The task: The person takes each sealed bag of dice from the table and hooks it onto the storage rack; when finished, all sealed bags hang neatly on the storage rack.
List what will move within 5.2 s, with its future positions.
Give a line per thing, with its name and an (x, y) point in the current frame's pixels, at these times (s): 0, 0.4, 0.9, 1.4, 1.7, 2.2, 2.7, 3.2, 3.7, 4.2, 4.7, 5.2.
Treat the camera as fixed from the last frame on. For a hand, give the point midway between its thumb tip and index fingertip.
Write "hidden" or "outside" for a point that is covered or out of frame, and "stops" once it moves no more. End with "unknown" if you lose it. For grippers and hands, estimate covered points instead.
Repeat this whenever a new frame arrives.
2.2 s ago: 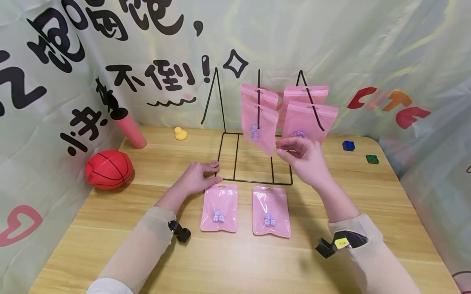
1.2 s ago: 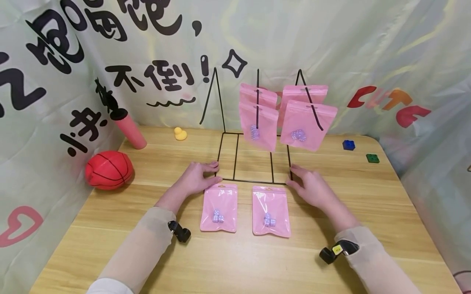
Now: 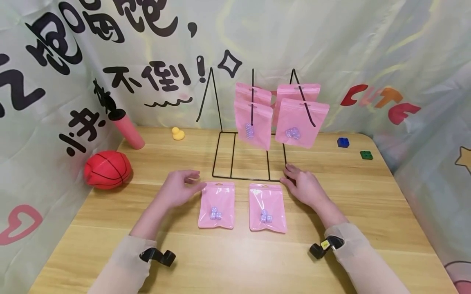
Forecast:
pink sealed bag of dice: (217, 206) (217, 206) (217, 205) (217, 200) (217, 188) (214, 172) (204, 159) (197, 147) (199, 142) (203, 133) (206, 121) (208, 111)
left hand: (207, 179) (204, 193) (209, 201) (209, 196) (209, 188) (203, 172) (190, 158) (184, 146) (186, 139) (191, 130) (196, 118) (198, 109)

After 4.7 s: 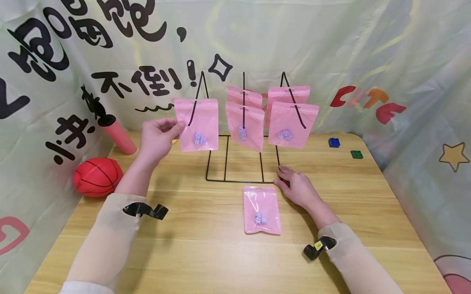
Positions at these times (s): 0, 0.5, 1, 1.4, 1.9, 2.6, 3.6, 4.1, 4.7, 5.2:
pink sealed bag of dice: (198, 125) (199, 114) (202, 111) stops
pink sealed bag of dice: (261, 210) (261, 210) (261, 210) (261, 210) (261, 210) (261, 210) (262, 209) (261, 203) (253, 186) (242, 177)
left hand: (188, 122) (190, 113) (190, 112) (182, 132) (206, 171) (239, 200) (252, 207) (250, 200) (243, 188) (226, 179)

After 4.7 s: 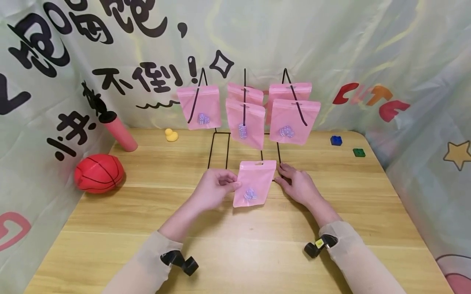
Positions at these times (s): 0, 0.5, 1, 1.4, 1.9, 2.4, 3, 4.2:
pink sealed bag of dice: (254, 184) (242, 175) (223, 166) (207, 156) (195, 148) (192, 145) (195, 135) (200, 121)
left hand: (244, 186) (227, 177) (207, 168) (191, 159) (179, 151) (177, 145) (182, 134) (186, 125)

